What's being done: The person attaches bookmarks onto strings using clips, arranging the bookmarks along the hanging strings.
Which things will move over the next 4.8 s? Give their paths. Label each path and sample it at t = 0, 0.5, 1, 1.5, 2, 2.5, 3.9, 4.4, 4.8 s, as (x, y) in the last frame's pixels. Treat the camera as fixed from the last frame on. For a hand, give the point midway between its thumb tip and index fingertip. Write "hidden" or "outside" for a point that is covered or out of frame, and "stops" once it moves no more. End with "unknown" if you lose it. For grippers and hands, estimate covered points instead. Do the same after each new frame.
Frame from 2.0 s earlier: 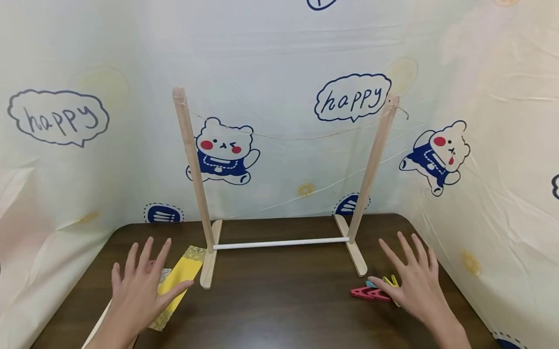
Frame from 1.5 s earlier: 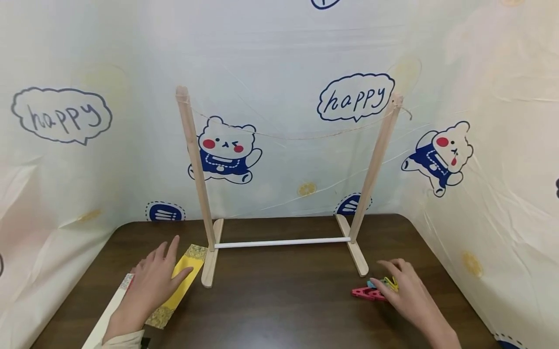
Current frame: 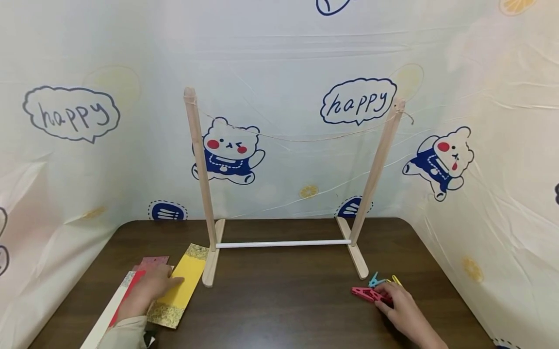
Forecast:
yellow bookmark: (179, 286) (174, 282) (170, 273) (170, 258) (168, 229) (171, 224) (189, 192) (195, 180) (200, 173)
red clothespin: (374, 295) (374, 295) (374, 293) (387, 287) (380, 270) (379, 249) (299, 180) (257, 127) (237, 108)
left hand: (168, 283) (158, 274) (154, 267) (153, 257) (151, 237) (155, 232) (170, 197) (176, 182) (180, 176)
right hand: (366, 299) (367, 299) (368, 299) (373, 289) (368, 271) (368, 251) (294, 184) (251, 128) (231, 108)

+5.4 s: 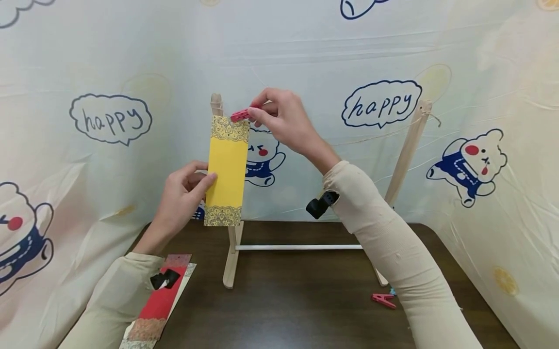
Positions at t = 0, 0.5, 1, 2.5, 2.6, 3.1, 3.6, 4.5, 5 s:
red bookmark: (162, 301) (162, 301) (162, 301) (162, 301) (162, 301) (162, 301) (162, 301) (162, 301) (174, 300)
red clothespin: (244, 115) (245, 116) (249, 121) (239, 127) stops
left hand: (208, 174) (208, 172) (202, 169) (193, 214) (193, 218) (190, 233) (184, 248) (156, 288) (152, 302)
right hand: (241, 110) (245, 110) (246, 115) (324, 192) (329, 199) (349, 228) (372, 254) (380, 294) (381, 308)

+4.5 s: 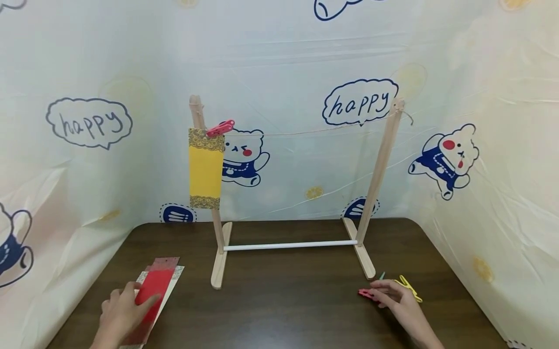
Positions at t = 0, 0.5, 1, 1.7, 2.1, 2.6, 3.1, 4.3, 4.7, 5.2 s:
red bookmark: (153, 296) (154, 300) (151, 296) (151, 284) (157, 275) (159, 267) (154, 262) (192, 234) (206, 224) (215, 217)
red clothespin: (369, 294) (375, 298) (374, 299) (382, 289) (384, 285) (378, 289) (373, 285) (355, 239) (345, 221) (333, 202)
left hand: (142, 292) (138, 307) (137, 300) (132, 281) (137, 276) (140, 270) (137, 270) (181, 241) (193, 231) (202, 223)
right hand: (364, 288) (367, 301) (367, 302) (373, 292) (377, 285) (374, 287) (374, 286) (357, 239) (347, 221) (335, 200)

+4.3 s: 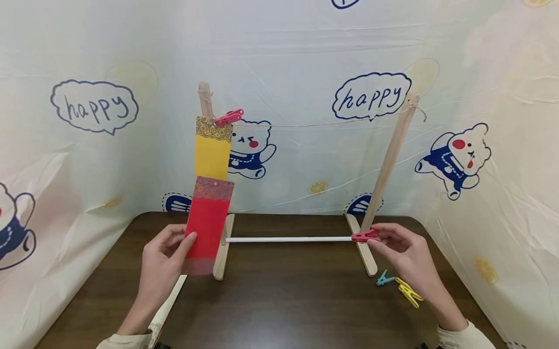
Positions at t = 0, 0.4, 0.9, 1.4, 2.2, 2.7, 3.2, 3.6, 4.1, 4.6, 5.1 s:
red bookmark: (207, 226) (219, 216) (228, 209) (235, 201) (248, 187) (250, 178) (255, 171) (256, 178) (256, 181) (255, 188) (263, 179)
red clothespin: (366, 237) (358, 218) (347, 198) (334, 177) (298, 133) (273, 112) (269, 112) (268, 120) (266, 129) (265, 137) (264, 136)
left hand: (186, 232) (198, 222) (207, 215) (215, 206) (228, 192) (230, 183) (235, 176) (236, 183) (236, 186) (235, 195) (228, 211)
right hand: (363, 236) (355, 217) (344, 196) (333, 172) (292, 124) (266, 99) (260, 97) (258, 106) (254, 116) (254, 126) (280, 144)

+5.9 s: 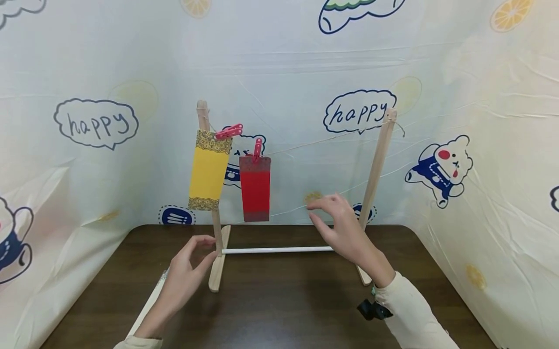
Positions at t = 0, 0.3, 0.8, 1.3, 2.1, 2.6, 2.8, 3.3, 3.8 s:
cream white bookmark: (149, 303) (149, 303) (149, 303) (149, 303) (149, 303) (149, 303) (188, 292) (179, 302) (178, 308)
left hand: (207, 245) (201, 254) (192, 266) (187, 274) (173, 283) (156, 296) (155, 304) (149, 310) (151, 306)
right hand: (299, 213) (311, 227) (329, 246) (348, 266) (387, 286) (404, 296) (402, 302) (399, 306) (398, 305)

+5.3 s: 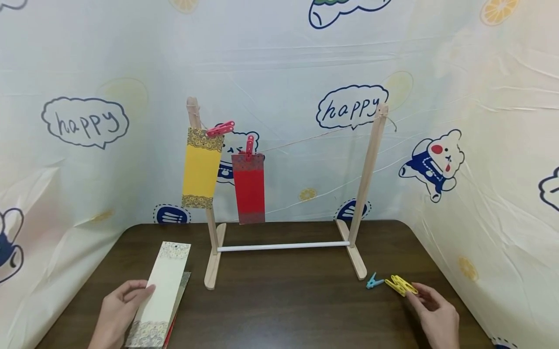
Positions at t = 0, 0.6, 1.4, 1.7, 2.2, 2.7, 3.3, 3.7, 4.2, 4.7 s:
cream white bookmark: (161, 295) (180, 292) (195, 283) (203, 278) (225, 268) (245, 247) (268, 227) (279, 213) (286, 203) (287, 199)
yellow clothespin: (404, 285) (409, 284) (398, 273) (395, 263) (390, 247) (383, 233) (374, 206) (353, 189) (322, 156) (292, 133)
left hand: (144, 286) (160, 284) (176, 276) (185, 273) (204, 262) (226, 246) (247, 227) (259, 214) (270, 205) (274, 203)
right hand: (402, 288) (411, 283) (394, 271) (394, 261) (386, 243) (375, 234) (368, 209) (347, 188) (319, 148) (286, 122)

